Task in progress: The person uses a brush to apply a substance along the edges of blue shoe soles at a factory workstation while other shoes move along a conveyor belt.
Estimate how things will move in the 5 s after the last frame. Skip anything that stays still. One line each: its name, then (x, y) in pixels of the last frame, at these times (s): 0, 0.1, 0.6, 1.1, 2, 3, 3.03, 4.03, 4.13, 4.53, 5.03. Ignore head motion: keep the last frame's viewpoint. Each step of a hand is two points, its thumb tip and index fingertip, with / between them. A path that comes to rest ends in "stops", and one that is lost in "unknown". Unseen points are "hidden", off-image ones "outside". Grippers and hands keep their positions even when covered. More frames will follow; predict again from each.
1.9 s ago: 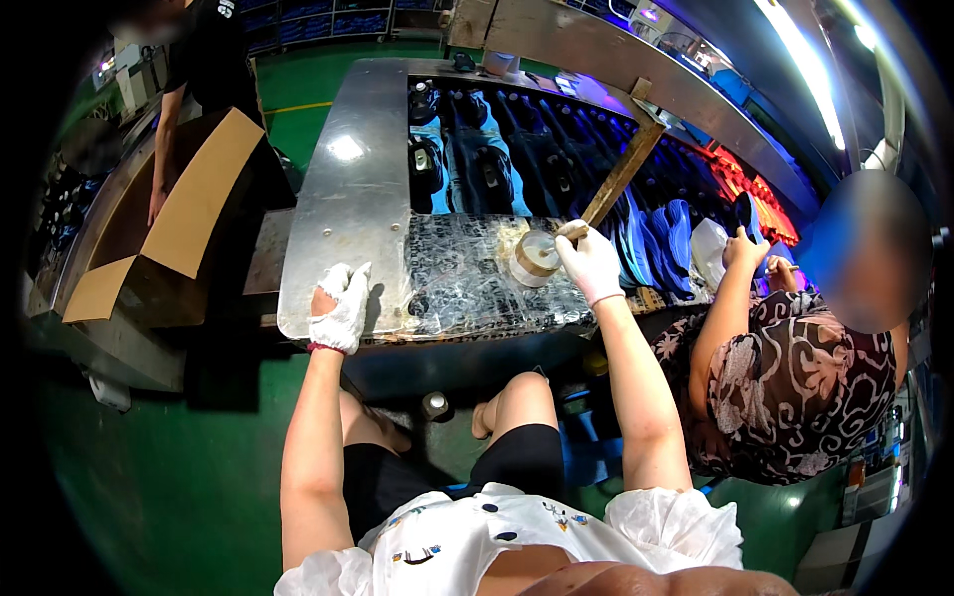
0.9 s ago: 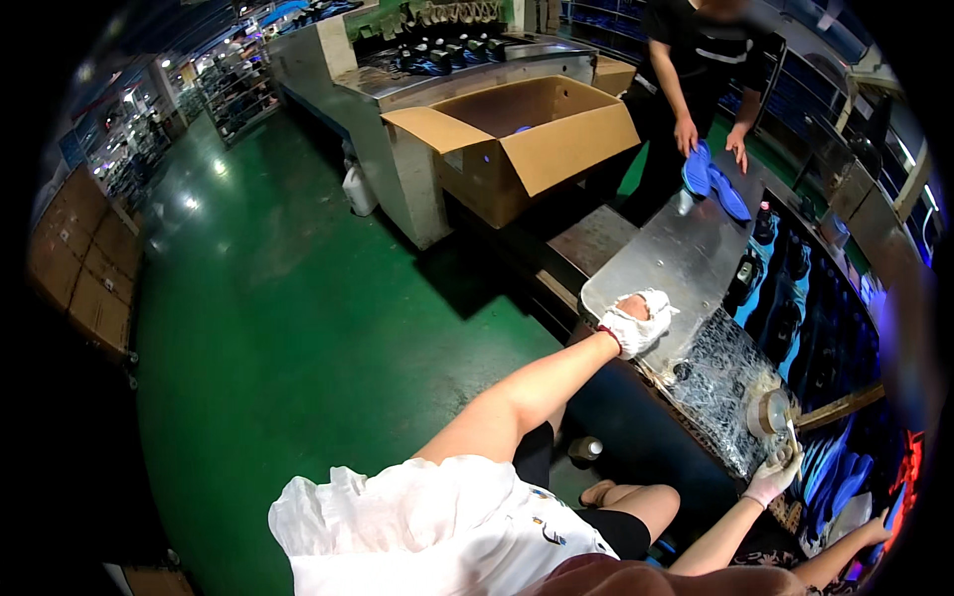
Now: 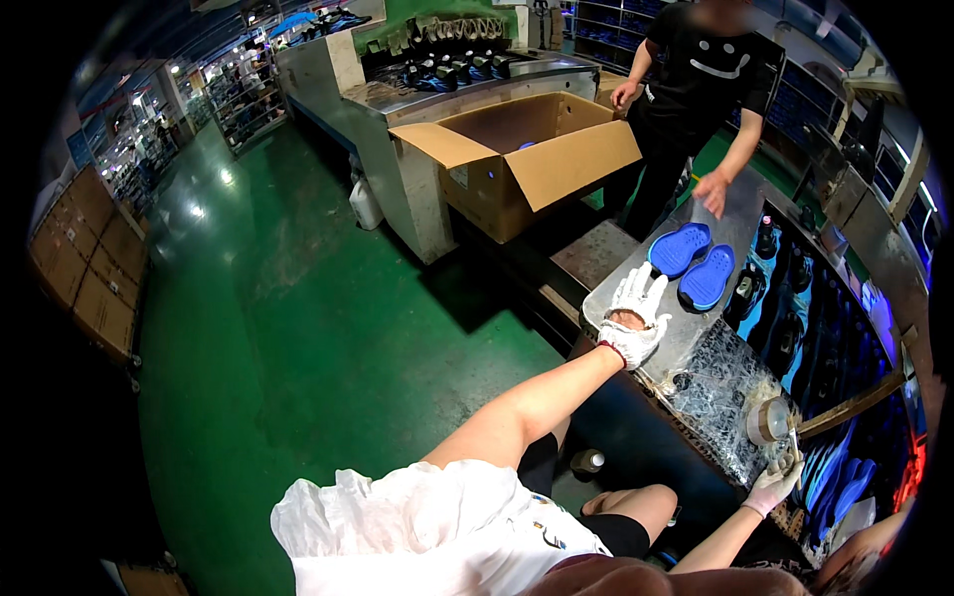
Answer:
wooden-handled brush: (793, 440) (795, 449) (790, 444) (799, 439) (718, 516) (702, 492) (706, 499) (647, 505) (632, 503) (632, 494) (648, 497)
blue shoe sole: (707, 277) (707, 277) (707, 277) (696, 325) (656, 317) (670, 345) (665, 347) (704, 323) (721, 336) (827, 475) (838, 437)
left hand: (666, 318)/(662, 279) (672, 323)/(669, 279) (687, 316)/(689, 281) (651, 355)/(658, 351) (669, 397)/(650, 354) (673, 428)/(666, 396) (673, 426)/(666, 395) (693, 348)/(702, 366) (711, 368)/(711, 386) (797, 519)/(792, 508) (847, 508)/(840, 499)
right hand: (803, 463)/(798, 451) (802, 465)/(800, 454) (801, 466)/(797, 453) (809, 458)/(808, 446) (723, 524)/(733, 513) (700, 485)/(705, 486) (702, 487)/(708, 489) (656, 505)/(652, 503) (645, 501)/(640, 500) (637, 490)/(635, 492) (642, 483)/(632, 485)

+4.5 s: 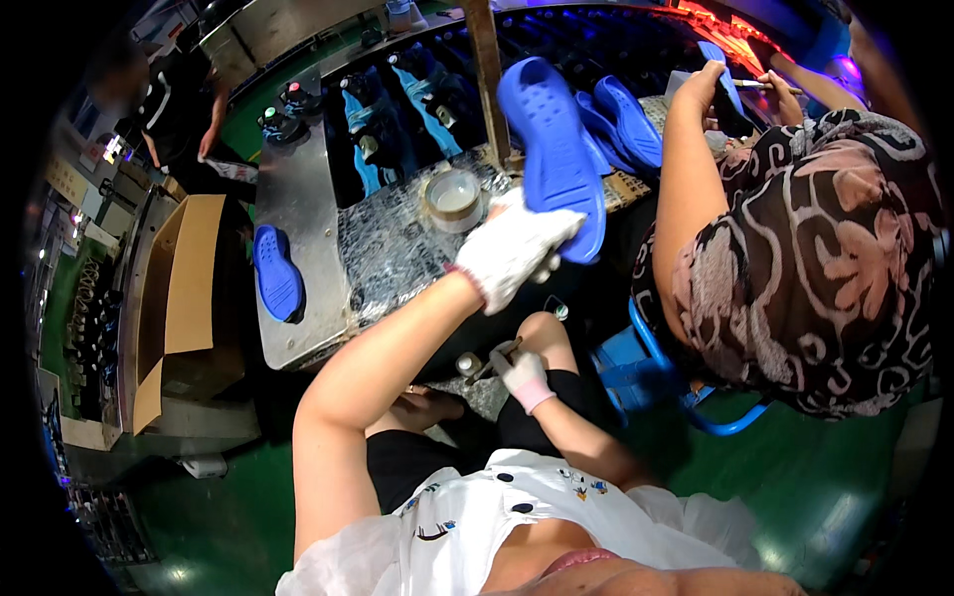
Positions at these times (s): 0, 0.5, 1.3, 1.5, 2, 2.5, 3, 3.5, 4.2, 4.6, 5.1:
wooden-handled brush: (495, 361) (506, 345) (485, 355) (494, 357) (484, 333) (428, 376) (419, 381) (422, 372) (458, 358) (473, 353) (499, 362)
blue shoe sole: (552, 152) (546, 107) (550, 138) stops
blue shoe sole: (277, 273) (277, 273) (273, 279) (262, 298) (228, 361) (265, 366) (259, 373) (265, 374) (266, 372) (235, 386) (352, 314)
left hand: (579, 218)/(566, 216) (644, 119)/(629, 124) (259, 286)/(248, 310) (244, 307)/(253, 317) (277, 353)/(252, 358) (341, 371)/(304, 365) (336, 374)/(307, 365) (343, 373)/(304, 363) (326, 362)/(293, 360) (262, 395)/(274, 371) (400, 340)/(390, 334)
right hand: (491, 356)/(495, 356) (483, 350)/(487, 357) (479, 350)/(487, 356) (493, 347)/(501, 352) (487, 333)/(484, 325) (423, 376)/(415, 370) (415, 380)/(406, 376) (418, 370)/(412, 366) (453, 351)/(447, 349) (480, 348)/(471, 344) (483, 364)/(488, 363)

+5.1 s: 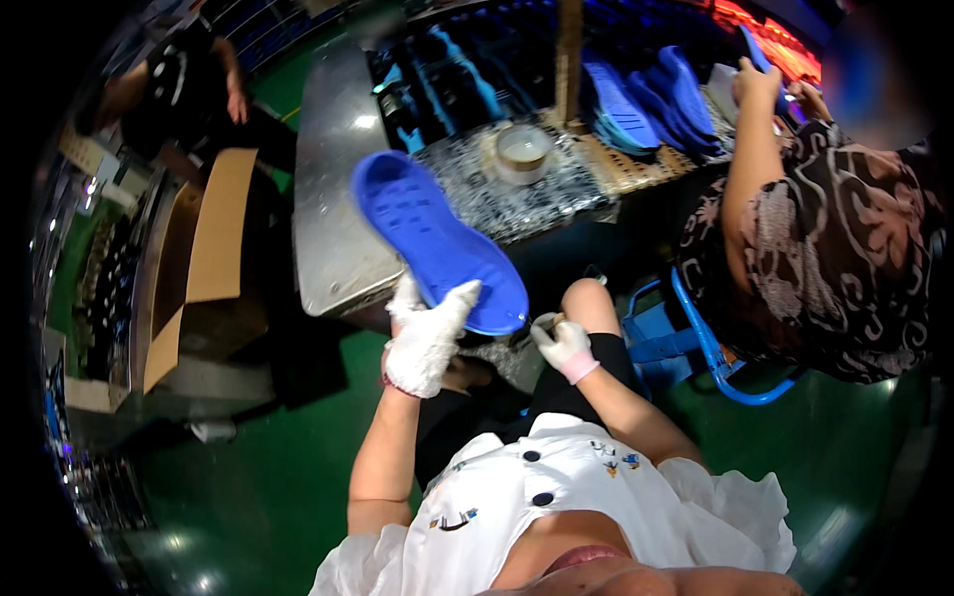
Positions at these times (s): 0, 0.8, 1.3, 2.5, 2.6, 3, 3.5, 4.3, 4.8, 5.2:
wooden-handled brush: (549, 323) (536, 315) stops
blue shoe sole: (440, 241) (632, 81) (636, 97) (636, 97) (636, 97) (636, 97) (623, 98) (619, 92) stops
left hand: (474, 281)/(459, 276) (627, 102)/(616, 117) (637, 158)/(623, 139) (620, 169)/(624, 160) (624, 171)/(628, 158) (643, 171)/(621, 170) (623, 129)/(614, 147) (667, 171)/(665, 145) (640, 183)/(637, 183) (647, 178)/(645, 177)

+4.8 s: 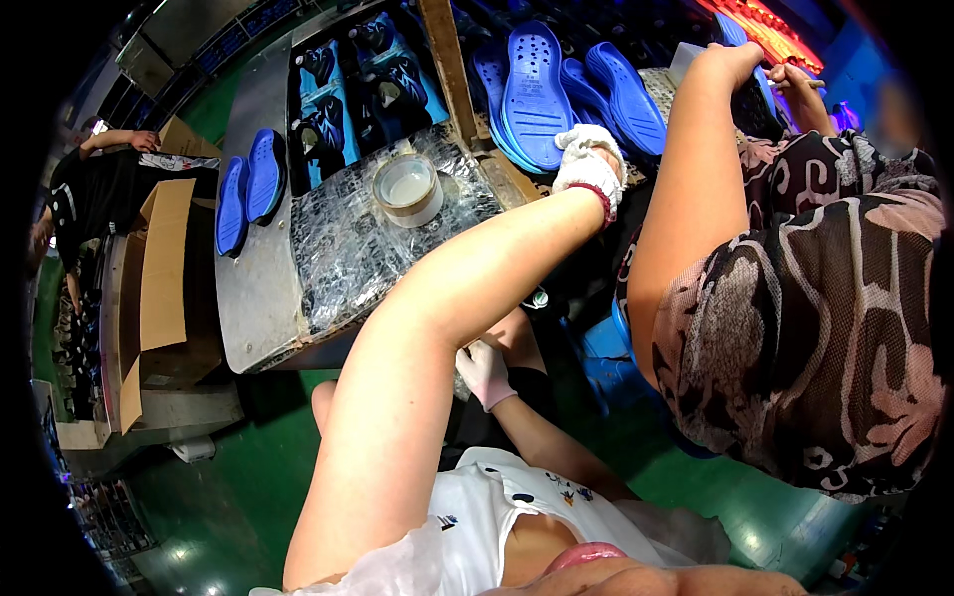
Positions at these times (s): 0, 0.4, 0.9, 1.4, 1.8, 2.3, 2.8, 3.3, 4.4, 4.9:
wooden-handled brush: (459, 342) (460, 342) (461, 342) (452, 344) (454, 352) (459, 338) (409, 127) (410, 137) (413, 372) (368, 399)
blue shoe sole: (534, 92) (519, 92) (526, 108) (450, 177) stops
blue shoe sole: (265, 174) (265, 174) (265, 174) (265, 174) (265, 174) (258, 235) (273, 342) (285, 338) (218, 331) (216, 351)
blue shoe sole: (231, 204) (231, 204) (231, 204) (231, 204) (231, 204) (204, 279) (179, 312) stops
left hand: (572, 185)/(570, 185) (576, 182)/(575, 180) (611, 213)/(603, 196) (604, 143)/(567, 113) (270, 192)/(232, 173) (271, 302)/(264, 297) (254, 402)/(264, 392) (263, 383)/(273, 370) (289, 344)/(257, 343) (301, 358)/(259, 360)
right hand: (441, 348)/(445, 351) (448, 347)/(454, 347) (446, 351)/(455, 350) (444, 345)/(458, 346) (456, 342)/(458, 344) (466, 330)/(462, 331) (395, 123)/(411, 123) (391, 136)/(420, 137) (409, 358)/(403, 359) (353, 392)/(352, 395)

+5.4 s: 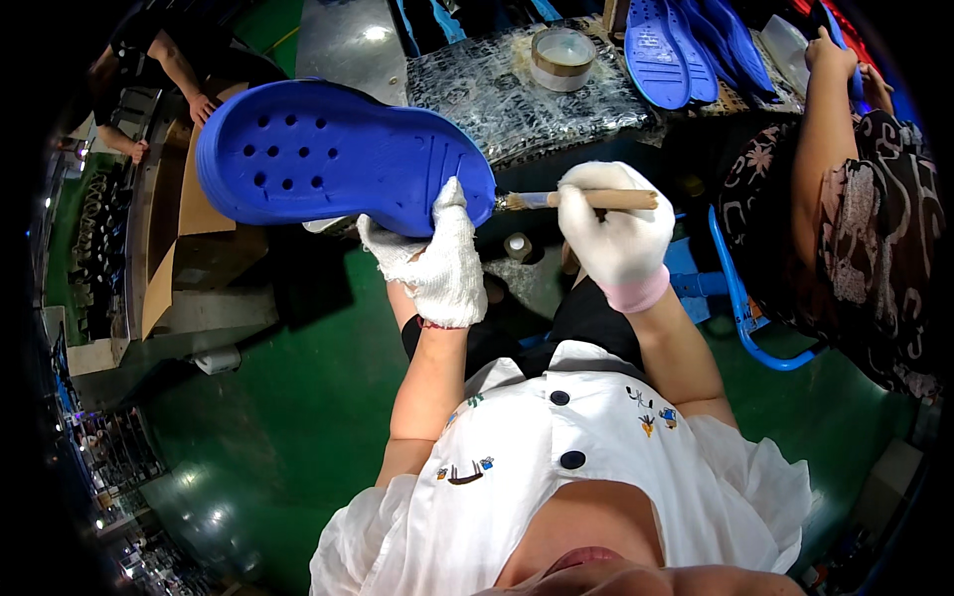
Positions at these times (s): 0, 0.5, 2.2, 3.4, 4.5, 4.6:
wooden-handled brush: (578, 200) (610, 192) (533, 227) (581, 211) (570, 236) (577, 234)
blue shoe sole: (346, 158) (315, 158) (743, 41) stops
blue shoe sole: (298, 119) (298, 119) (298, 119) (232, 187) (305, 215) (307, 218)
left hand: (455, 181)/(379, 188) (380, 164)/(343, 157) (680, 21)/outside (292, 183)/(276, 192) (426, 215)/(359, 214) (425, 214)/(358, 215)
right hand: (562, 194)/(570, 201) (606, 180)/(605, 183) (612, 117)/(619, 109) (585, 208)/(582, 207) (555, 230)/(557, 224) (553, 233)/(554, 226)

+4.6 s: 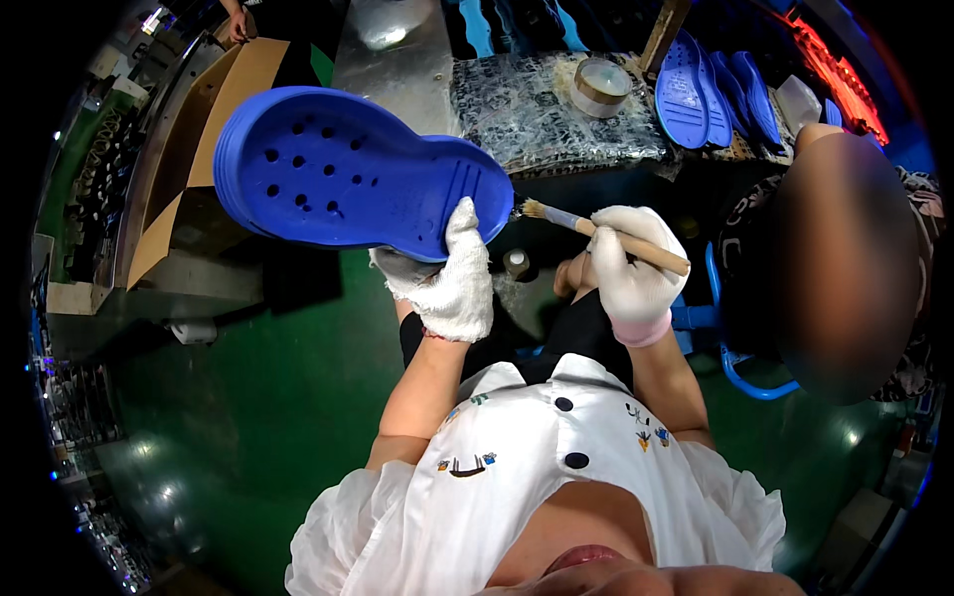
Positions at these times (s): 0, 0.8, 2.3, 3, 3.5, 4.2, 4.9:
wooden-handled brush: (605, 237) (602, 234) (560, 253) (567, 250) (572, 252) (577, 256) (636, 101)
blue shoe sole: (362, 171) (385, 153) (692, 85) (690, 64) (698, 76) stops
blue shoe sole: hidden hidden hidden hidden outside outside (383, 108)
blue shoe sole: hidden hidden hidden hidden outside outside (322, 120)
left hand: (464, 199)/(395, 190) (458, 182)/(409, 171) (680, 87)/(657, 89) (703, 90)/(653, 59) (644, 165)/(644, 148) (424, 135)/(400, 129) (423, 181)/(413, 175)
right hand: (583, 234)/(587, 227) (601, 230)/(598, 233) (557, 251)/(559, 263) (560, 249)/(560, 256) (566, 249)/(569, 256) (570, 250)/(570, 252) (671, 111)/(668, 105)

